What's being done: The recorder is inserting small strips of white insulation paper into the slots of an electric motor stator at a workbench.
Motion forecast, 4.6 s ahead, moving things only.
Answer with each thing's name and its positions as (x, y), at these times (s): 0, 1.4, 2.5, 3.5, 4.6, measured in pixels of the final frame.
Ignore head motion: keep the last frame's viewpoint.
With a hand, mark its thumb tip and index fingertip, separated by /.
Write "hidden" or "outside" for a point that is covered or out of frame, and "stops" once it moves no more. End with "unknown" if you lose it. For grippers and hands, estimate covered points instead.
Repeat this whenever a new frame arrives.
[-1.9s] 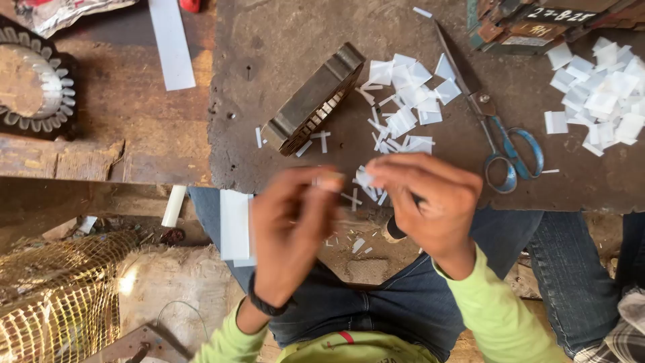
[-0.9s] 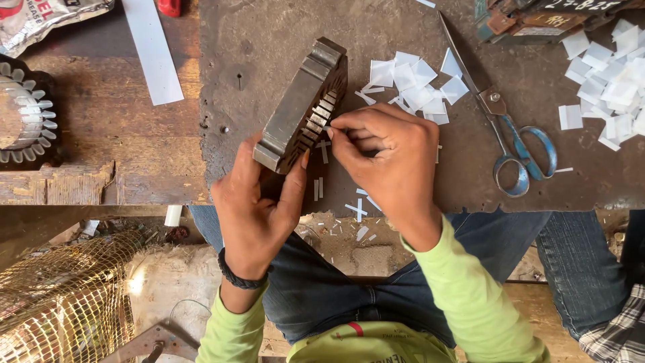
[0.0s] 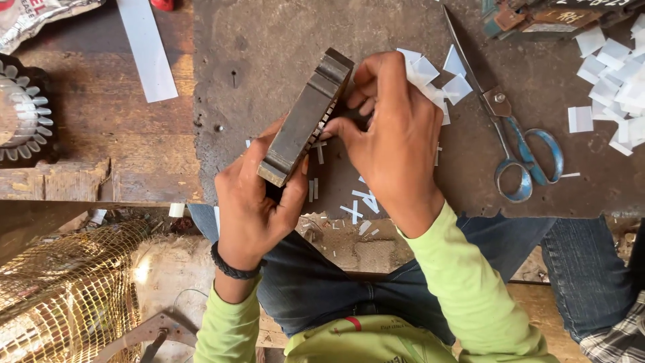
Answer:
dark metal stator core: (306, 117) (316, 128) hidden (308, 135) (312, 151)
white insulation paper piece: hidden (416, 215) (367, 171) (310, 169) hidden
left hand: (297, 166)/(292, 131) (406, 224)/(407, 212) (390, 128)/(393, 69) (279, 174)/(306, 146) (397, 320)/(389, 272)
right hand: (321, 120)/(361, 76) (426, 206)/(432, 198) (379, 173)/(376, 158) (319, 171)/(319, 156) (411, 151)/(417, 131)

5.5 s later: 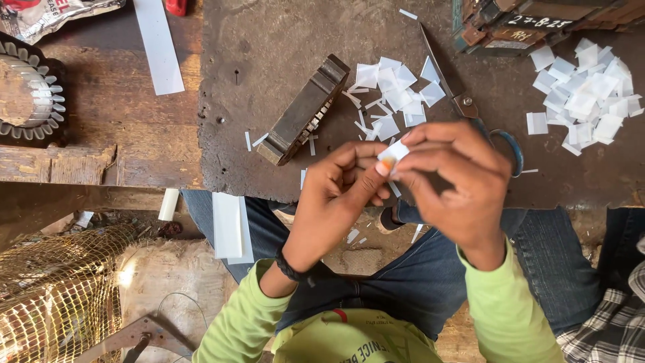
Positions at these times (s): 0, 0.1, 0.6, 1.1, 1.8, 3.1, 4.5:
white insulation paper piece: (393, 154) (393, 161) (394, 171) (394, 183) (394, 180) (312, 137) hidden
left hand: (382, 165)/(391, 153) (384, 168)/(389, 157) (381, 184)/(388, 172) (382, 187)/(382, 173) (377, 180)/(384, 161) (282, 89)/(301, 83) (348, 211)/(348, 188)
right hand: (398, 162)/(405, 159) (392, 178)/(397, 167) (396, 171)/(401, 159) (413, 167)/(409, 168) (404, 177)/(399, 169) (317, 147)/(321, 123) (389, 209)/(380, 201)

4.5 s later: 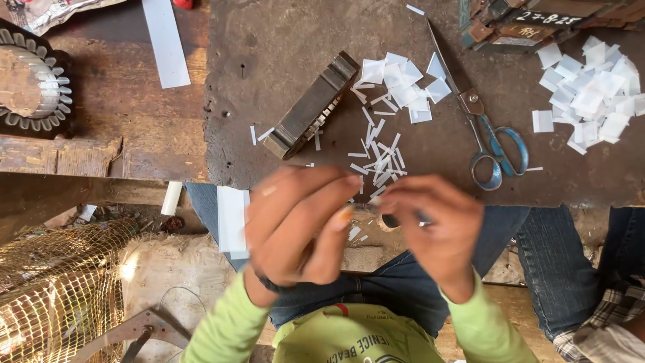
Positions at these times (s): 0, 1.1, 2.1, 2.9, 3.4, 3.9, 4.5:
dark metal stator core: (312, 106) (312, 106) (316, 84) (320, 86) (310, 103) stops
white insulation paper piece: (375, 201) (366, 201) (331, 111) hidden hidden hidden hidden
white insulation paper piece: hidden hidden hidden hidden hidden (366, 206) (382, 205)
left hand: (347, 202)/(347, 179) (354, 202)/(356, 201) (266, 93)/(273, 124) (273, 101)/(286, 127) (257, 135)/(279, 121) (328, 211)/(323, 196) (374, 208)/(378, 201)
right hand: (389, 203)/(380, 195) (381, 200)/(367, 185) (336, 115)/(341, 105) (333, 101)/(355, 87) (353, 136)/(353, 109) (384, 203)/(372, 204) (405, 189)/(394, 193)

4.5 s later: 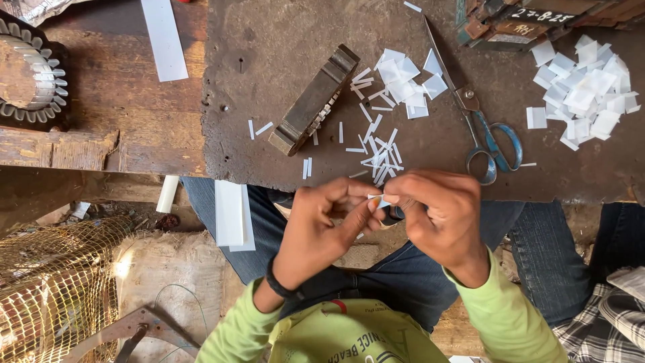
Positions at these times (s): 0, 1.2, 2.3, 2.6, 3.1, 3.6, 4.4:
dark metal stator core: (314, 100) (339, 57) (342, 43) (345, 48) (336, 52) (315, 107) (318, 104)
white insulation paper piece: (381, 200) (352, 88) hidden hidden hidden hidden hidden
small pile of white paper squares: (402, 80) (402, 80) (402, 80) (402, 80) (402, 80) (389, 91) (400, 110)
left hand: (373, 203)/(376, 196) (317, 41)/(307, 85) (337, 36)/(323, 46) (331, 46)/(318, 22) (321, 58)/(313, 24) (279, 160)/(263, 96) (374, 189)/(372, 178)
right hand: (403, 184)/(393, 188) (366, 92)/(359, 81) (354, 65)/(388, 35) (352, 69)/(387, 10) (382, 55)/(399, 16) (375, 106)/(376, 74) (390, 175)/(389, 153)

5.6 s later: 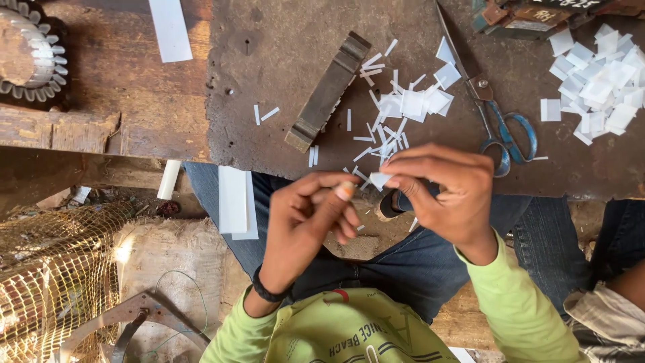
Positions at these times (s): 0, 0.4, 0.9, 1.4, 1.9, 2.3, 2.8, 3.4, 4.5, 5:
dark metal stator core: (328, 93) (328, 93) (313, 101) (304, 111) (309, 109) (318, 111) (322, 112) (325, 111) (317, 112) (317, 114)
white insulation paper piece: (379, 180) (368, 164) (340, 142) (320, 140) (319, 130) (328, 136) hidden hidden hidden hidden
left hand: (347, 192)/(355, 183) (251, 167)/(262, 155) (294, 120)/(293, 149) (264, 149)/(279, 147) (283, 152)/(291, 145) (293, 150)/(297, 115) (307, 154)/(303, 112) (311, 146)/(304, 115) (299, 149)/(298, 112) (302, 153)/(298, 117)
right hand: (392, 172)/(385, 166) (375, 167)/(378, 157) (352, 143)/(352, 136) (334, 143)/(331, 133) (327, 136)/(329, 123) (337, 139)/(339, 125) (325, 118)/(353, 98) (330, 126)/(355, 114) (355, 150)/(344, 132) (346, 158)/(335, 133)

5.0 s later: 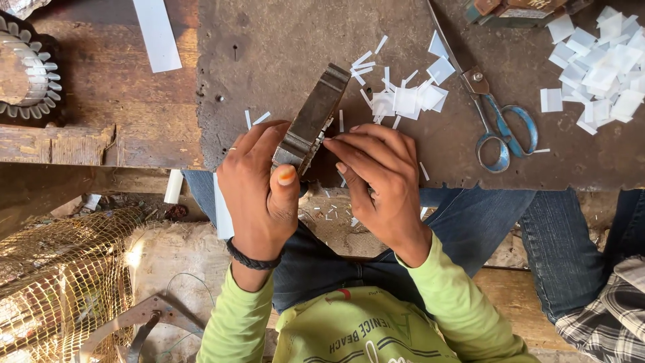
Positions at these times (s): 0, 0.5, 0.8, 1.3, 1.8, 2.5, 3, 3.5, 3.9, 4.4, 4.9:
dark metal stator core: (311, 119) (311, 114) (321, 88) (311, 106) (311, 106) (311, 106) (311, 106) (311, 106) (325, 100) (313, 102) (299, 93)
white insulation paper piece: hidden hidden hidden (413, 98) (389, 124) (399, 177) (394, 207) (387, 201) (365, 147) (331, 140) (315, 131)
left hand: (290, 166)/(291, 124) (289, 151)/(274, 151) (342, 83)/(305, 134) (343, 209)/(340, 209) (381, 208)/(379, 200) (387, 189)/(388, 174) (381, 204)/(389, 199) (369, 204)/(373, 193) (270, 144)/(285, 118) (241, 144)/(269, 110) (216, 125)/(248, 129)
right hand: (342, 163)/(330, 138) (402, 124)/(403, 101) (399, 118)/(404, 80) (402, 111)/(409, 78) (386, 126)/(388, 119) (400, 178)/(408, 152) (419, 196)/(405, 195) (402, 197)/(389, 190) (374, 144)/(370, 132) (335, 142)/(331, 133) (330, 129)/(328, 124)

